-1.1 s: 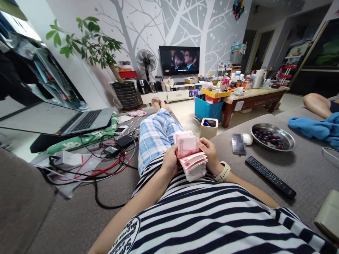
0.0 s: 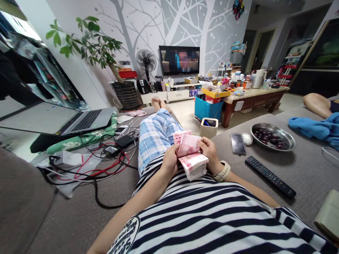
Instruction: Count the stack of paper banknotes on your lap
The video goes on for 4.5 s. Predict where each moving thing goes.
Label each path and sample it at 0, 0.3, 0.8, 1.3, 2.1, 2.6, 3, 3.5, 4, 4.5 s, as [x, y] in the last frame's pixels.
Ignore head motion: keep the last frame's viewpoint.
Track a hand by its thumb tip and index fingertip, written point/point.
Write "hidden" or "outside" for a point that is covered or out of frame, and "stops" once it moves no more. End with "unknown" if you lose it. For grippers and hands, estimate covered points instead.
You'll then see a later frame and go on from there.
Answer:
right hand: [197, 140]/[201, 148] [197, 139]/[200, 148] [198, 139]/[199, 147] [200, 138]/[198, 147] [195, 140]/[198, 145] [195, 141]/[197, 146] [195, 142]/[196, 144] [194, 144]/[195, 145] [200, 139]/[196, 146] [194, 141]/[199, 148]

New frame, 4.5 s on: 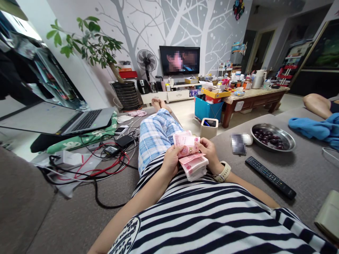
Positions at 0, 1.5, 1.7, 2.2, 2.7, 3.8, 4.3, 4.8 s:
left hand: [186, 146]/[185, 144] [182, 146]/[183, 145] [182, 145]/[184, 144] [183, 144]/[182, 146] [180, 142]/[183, 143] stops

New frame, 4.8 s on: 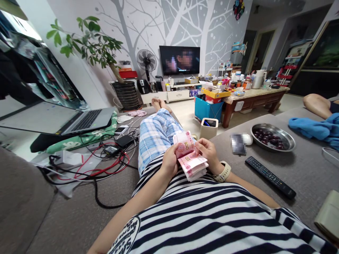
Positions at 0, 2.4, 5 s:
stack of paper banknotes: [190, 155] [183, 140] [179, 142]
right hand: [195, 142]/[196, 148] [189, 134]/[191, 141] unknown

